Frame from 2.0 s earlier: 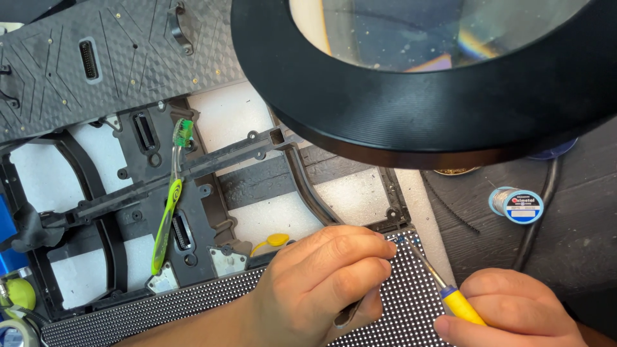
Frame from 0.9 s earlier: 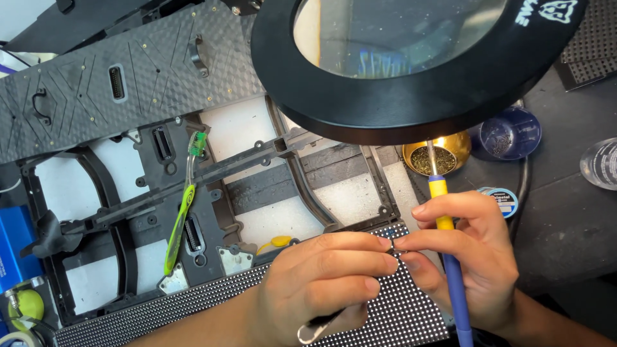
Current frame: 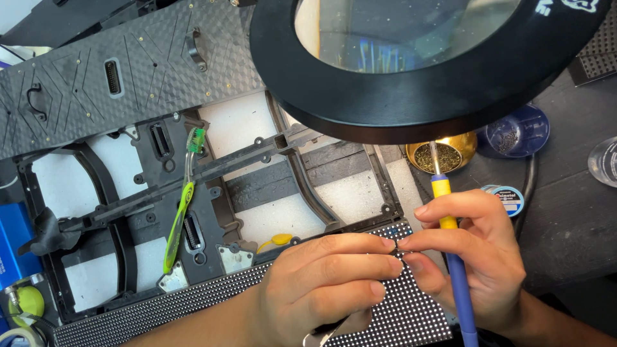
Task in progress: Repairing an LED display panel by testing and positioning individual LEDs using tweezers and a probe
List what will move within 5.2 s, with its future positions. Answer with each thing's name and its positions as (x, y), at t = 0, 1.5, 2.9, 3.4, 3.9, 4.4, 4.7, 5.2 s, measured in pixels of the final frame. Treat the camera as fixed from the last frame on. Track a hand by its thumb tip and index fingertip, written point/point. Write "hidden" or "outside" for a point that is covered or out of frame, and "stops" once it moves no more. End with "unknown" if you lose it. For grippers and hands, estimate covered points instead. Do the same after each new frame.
yellow and blue soldering iron probe: (448, 225) (463, 281) (443, 287) (441, 286) (446, 296) (431, 295) stops
metal tweezers: (335, 326) (343, 284) (332, 284) (332, 285) (331, 291) stops
left hand: (368, 316)/(378, 291) (375, 267)/(373, 249) (365, 258)/(362, 249) (364, 263)/(363, 249) (363, 274)/(363, 254) (361, 275)/(362, 255) (363, 279)/(360, 255) (359, 280)/(360, 255)
right hand: (414, 255)/(407, 239) (476, 324)/(454, 304) (444, 320)/(427, 309) (442, 320)/(426, 309) (438, 327)/(429, 315) (424, 323)/(416, 313) stops

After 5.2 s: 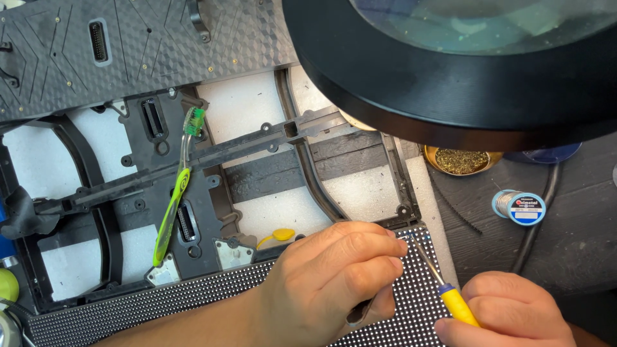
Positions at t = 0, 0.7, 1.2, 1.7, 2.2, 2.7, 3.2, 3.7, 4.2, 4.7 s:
yellow and blue soldering iron probe: (459, 307) (474, 308) (478, 305) (475, 305) (474, 303) (474, 303) (473, 303) stops
metal tweezers: (362, 308) (365, 310) (376, 304) stops
left hand: (399, 298)/(398, 267) (401, 295)/(400, 267) (416, 280)/(412, 262) (420, 280)/(414, 260) (419, 278)/(414, 259) (418, 282)/(413, 262) (419, 281)/(414, 264) (419, 282)/(413, 263) stops
right hand: (451, 337)/(440, 324) (461, 336)/(454, 327) (470, 331)/(457, 326) (469, 330)/(455, 322) (465, 326)/(454, 321) stops

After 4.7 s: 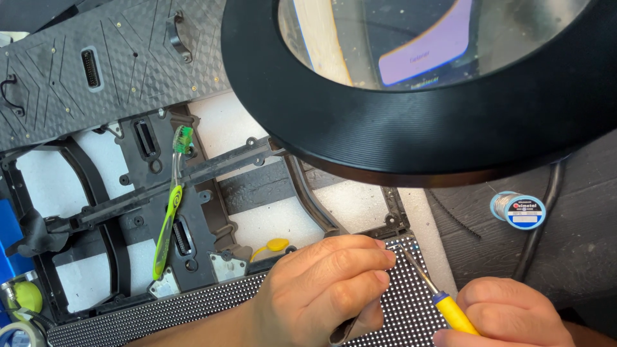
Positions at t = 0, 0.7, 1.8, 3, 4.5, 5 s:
left hand: (383, 310)/(382, 283) (383, 306)/(382, 284) (381, 312)/(384, 283) (381, 315)/(383, 283) (360, 329)/(375, 282) (366, 324)/(376, 283)
right hand: (446, 346)/(437, 334) (446, 344)/(436, 332) (446, 346)/(433, 335) (442, 344)/(434, 334) outside/(442, 345) outside/(441, 340)

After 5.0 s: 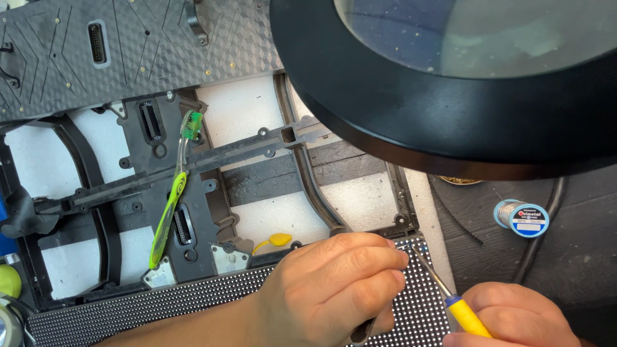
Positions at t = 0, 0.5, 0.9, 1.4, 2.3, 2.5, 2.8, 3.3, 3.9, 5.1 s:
yellow and blue soldering iron probe: (469, 319) (466, 318) (466, 319) (470, 319) (484, 321) (484, 319) (482, 318) (471, 318) (470, 316) (486, 318)
left hand: (393, 318)/(399, 279) (395, 319)/(400, 279) (395, 319)/(400, 279) (396, 319)/(401, 279) (394, 312)/(396, 275) (394, 306)/(393, 274) (394, 307)/(397, 276) (395, 312)/(398, 277) (393, 312)/(400, 278) (389, 295)/(391, 278)
right hand: outside/(446, 341) outside/(443, 337) outside/(444, 337) outside/(446, 340) outside/(469, 343) (475, 340)/outside (478, 341)/(474, 345) outside/(449, 345) outside/(446, 338) outside/(465, 342)

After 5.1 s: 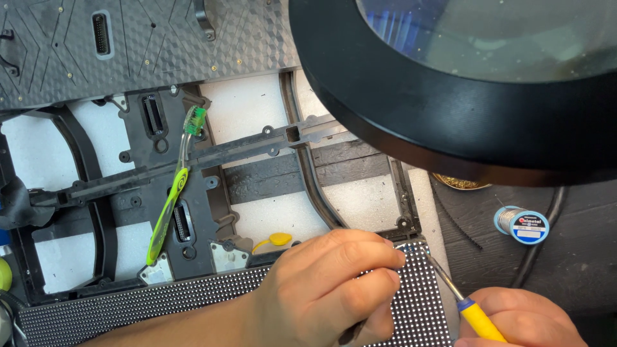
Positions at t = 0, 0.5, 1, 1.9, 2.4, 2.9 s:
yellow and blue soldering iron probe: (481, 323) outside outside outside (405, 337) hidden
metal tweezers: (354, 331) outside outside (538, 296) (523, 228) (523, 265)
left hand: (390, 298)/(392, 280) outside outside outside outside unknown
right hand: outside/(460, 346) outside outside (496, 296)/(480, 253) (493, 246)/(477, 228) (488, 276)/(463, 252)

